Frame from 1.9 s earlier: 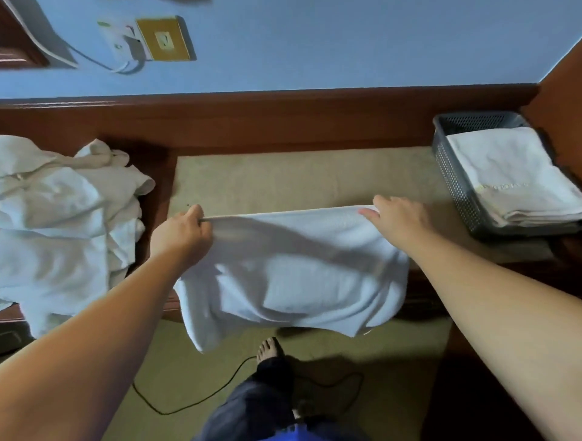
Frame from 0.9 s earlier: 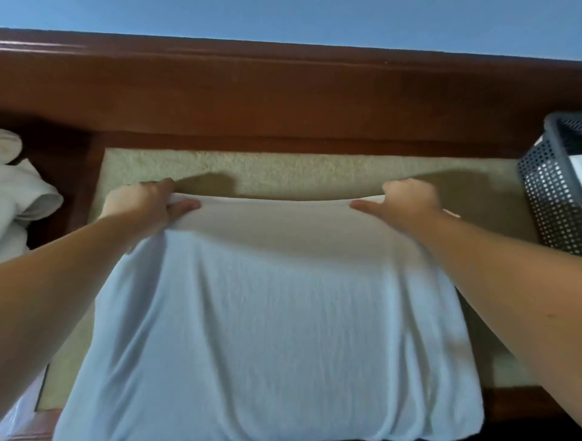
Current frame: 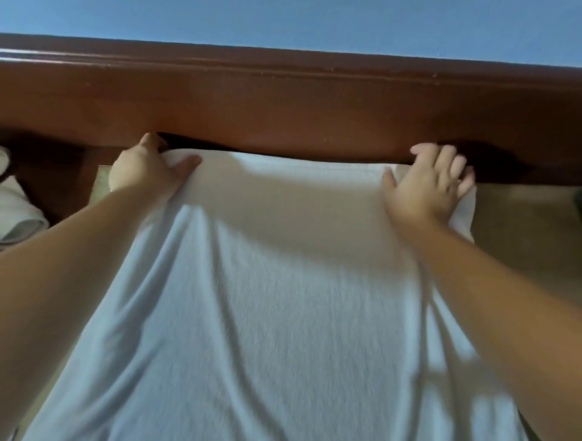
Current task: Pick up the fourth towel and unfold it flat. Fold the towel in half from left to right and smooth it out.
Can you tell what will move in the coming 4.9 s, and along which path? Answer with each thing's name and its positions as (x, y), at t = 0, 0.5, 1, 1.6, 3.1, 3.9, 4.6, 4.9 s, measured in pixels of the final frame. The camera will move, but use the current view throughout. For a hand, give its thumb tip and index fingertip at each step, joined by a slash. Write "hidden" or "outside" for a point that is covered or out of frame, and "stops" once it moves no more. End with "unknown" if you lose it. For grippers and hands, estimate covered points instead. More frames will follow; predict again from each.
white towel: (286, 305) (275, 297) (285, 317) (287, 318) (292, 342) (295, 335) (304, 362) (296, 351)
left hand: (197, 156)/(162, 152) (125, 150)/(110, 161) (293, 253)/(250, 218) (384, 327)/(325, 269) (390, 362)/(341, 305) (390, 361)/(338, 301) outside outside
right hand: (390, 173)/(415, 159) (341, 204)/(374, 179) (407, 190)/(428, 178) (467, 192)/(478, 193) (518, 229)/(513, 224) (483, 247)/(491, 242) outside outside

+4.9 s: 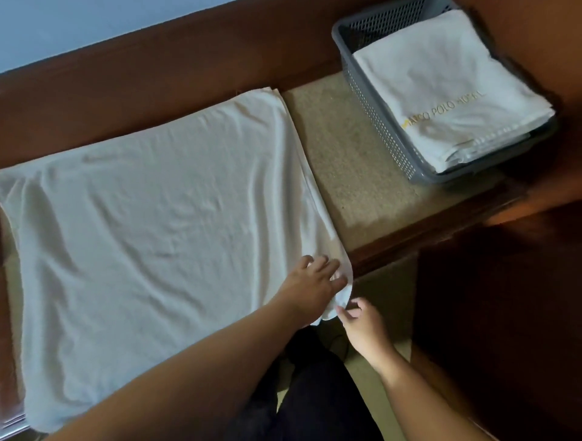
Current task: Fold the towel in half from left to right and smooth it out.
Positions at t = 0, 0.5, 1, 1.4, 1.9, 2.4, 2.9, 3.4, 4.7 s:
white towel: (168, 241) (187, 236) (168, 259) (167, 255) (172, 251) (177, 245) (181, 249) (122, 264) (87, 281)
left hand: (318, 307)/(335, 287) (357, 292)/(353, 284) (270, 290)/(257, 267) (244, 302)/(226, 275) (246, 279)/(220, 263) (237, 251)/(193, 223) (188, 259)/(168, 247) (36, 382)/(23, 390) (47, 365)/(54, 367)
right hand: (337, 308)/(346, 307) (366, 317)/(365, 309) (353, 295)/(350, 287) (319, 239)/(330, 234) (316, 209)/(328, 210) (278, 120)/(288, 117) (174, 209)/(164, 189) (35, 299)/(22, 287) (61, 277)/(50, 285)

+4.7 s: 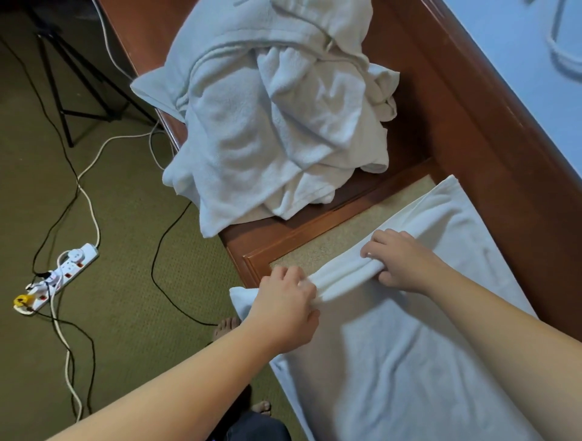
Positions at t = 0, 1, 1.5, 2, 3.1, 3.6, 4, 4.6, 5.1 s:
white towel: (409, 336) (397, 326) (401, 332) (397, 325) (394, 319) (418, 341) (411, 349) (444, 381) (436, 381)
left hand: (317, 307)/(306, 300) (299, 275)/(284, 270) (266, 283)/(247, 291) (283, 292)/(271, 284) (290, 269)/(273, 264) (333, 326)/(314, 278) (419, 422)/(405, 335) (420, 425)/(413, 339) (425, 431)/(415, 341)
right hand: (383, 273)/(370, 259) (359, 234)/(358, 233) (409, 200)/(407, 202) (368, 252)/(361, 246) (423, 196)/(440, 184) (364, 285)/(381, 263) (478, 397)/(496, 373) outside outside

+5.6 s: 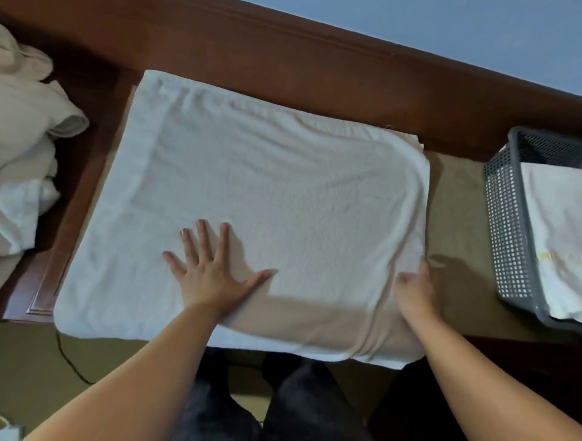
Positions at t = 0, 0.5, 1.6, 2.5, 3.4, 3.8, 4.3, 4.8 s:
white towel: (259, 223) (259, 228) (280, 242) (196, 218) (304, 235) (316, 239) (323, 234) (308, 248)
left hand: (271, 268)/(221, 221) (216, 313)/(210, 277) (169, 322)/(149, 294) (82, 277)/(70, 285) (224, 301)/(214, 306) (283, 289)/(269, 297) (271, 211)/(301, 202) (269, 154)/(280, 160)
right hand: (402, 275)/(420, 260) (405, 360)/(419, 355) (264, 311)/(257, 278) (126, 197)/(114, 194) (242, 158)/(244, 155) (287, 163)/(292, 162) (266, 230)/(273, 232) (247, 350)/(256, 348)

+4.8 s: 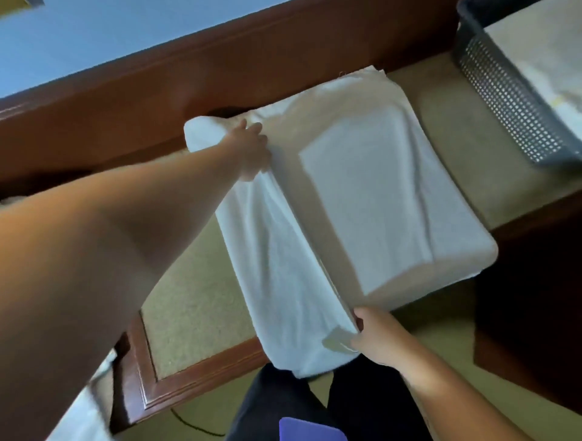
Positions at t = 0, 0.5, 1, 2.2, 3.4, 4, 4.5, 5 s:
white towel: (336, 223) (342, 222) (342, 215) (334, 206) (348, 206) (352, 222) (313, 220) (297, 219)
left hand: (254, 164)/(265, 162) (268, 131)/(268, 123) (276, 106)/(275, 98) (294, 197)/(269, 159) (428, 204)/(466, 191) (374, 138)/(380, 136) (268, 118)/(273, 117) (226, 164)/(228, 153)
right hand: (337, 337)/(343, 331) (376, 346)/(372, 349) (410, 337)/(404, 339) (296, 305)/(302, 263) (460, 249)/(502, 233) (458, 257)/(473, 258) (389, 293)/(385, 282) (310, 339)/(305, 307)

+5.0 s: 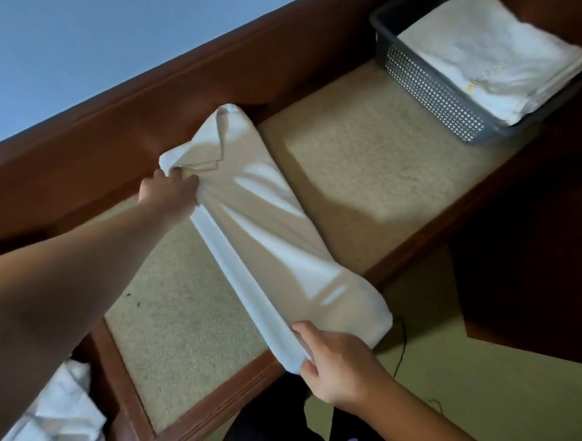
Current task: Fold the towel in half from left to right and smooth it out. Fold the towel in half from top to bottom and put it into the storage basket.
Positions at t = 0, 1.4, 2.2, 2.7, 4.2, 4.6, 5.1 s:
white towel: (268, 236) (264, 244) (272, 248) (264, 234) (270, 242) (270, 241) (274, 246)
left hand: (188, 196)/(189, 186) (159, 142)/(152, 139) (216, 224)/(207, 240) (199, 234)/(210, 247) (305, 285)/(265, 271) (308, 299)/(270, 285) (318, 307)/(273, 289)
right hand: (302, 351)/(292, 320) (304, 393)/(286, 352) (250, 225)/(239, 202) (212, 178)/(205, 147) (327, 232)/(332, 242) (344, 263)/(345, 274) (351, 270)/(354, 276)

